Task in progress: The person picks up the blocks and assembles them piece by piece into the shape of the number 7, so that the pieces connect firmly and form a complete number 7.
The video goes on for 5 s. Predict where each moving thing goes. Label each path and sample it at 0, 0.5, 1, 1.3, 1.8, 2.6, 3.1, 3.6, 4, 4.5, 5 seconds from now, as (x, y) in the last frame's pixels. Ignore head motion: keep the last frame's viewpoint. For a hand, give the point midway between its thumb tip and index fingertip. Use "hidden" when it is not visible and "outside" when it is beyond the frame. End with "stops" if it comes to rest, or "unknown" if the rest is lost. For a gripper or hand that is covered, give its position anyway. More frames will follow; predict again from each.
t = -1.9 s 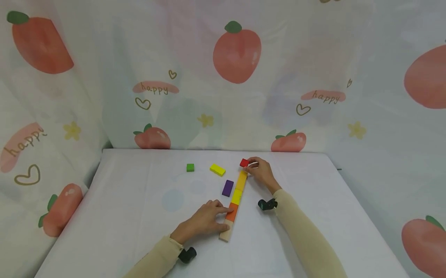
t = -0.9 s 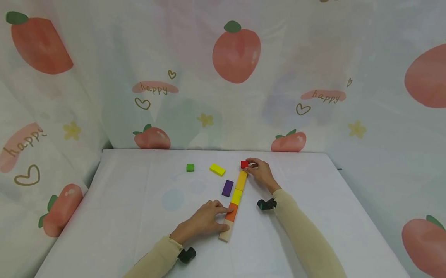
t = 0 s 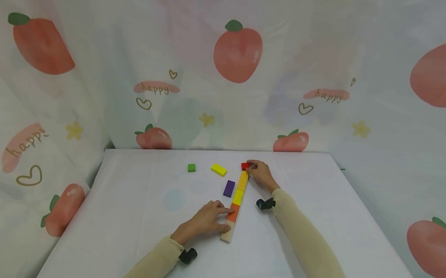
left hand: (241, 219) (241, 219) (241, 219) (241, 219) (241, 219) (239, 214) (233, 197) (234, 187) (237, 186) (237, 187) (235, 189)

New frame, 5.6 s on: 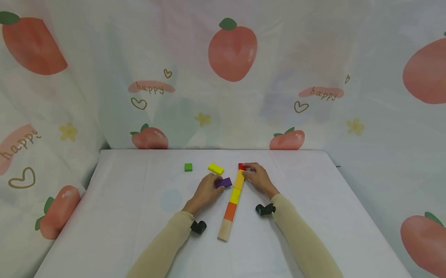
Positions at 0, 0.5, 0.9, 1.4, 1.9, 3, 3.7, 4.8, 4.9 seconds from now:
purple block: (223, 183) (224, 179) (225, 179) (224, 176) (224, 173) (228, 168) stops
yellow rectangular block: (215, 168) (215, 168) (215, 168) (215, 168) (215, 165) (215, 159) stops
left hand: (232, 183) (233, 179) (233, 178) (233, 175) (233, 172) (237, 166) stops

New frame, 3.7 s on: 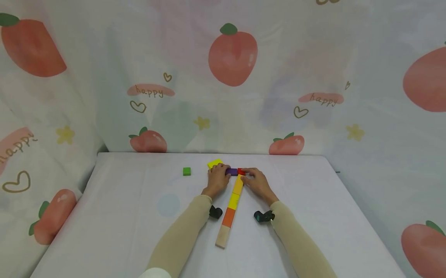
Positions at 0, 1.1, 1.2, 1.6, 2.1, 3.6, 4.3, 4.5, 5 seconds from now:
left hand: (239, 170) (239, 169) (239, 169) (234, 168) (224, 163) (221, 165) (218, 165) stops

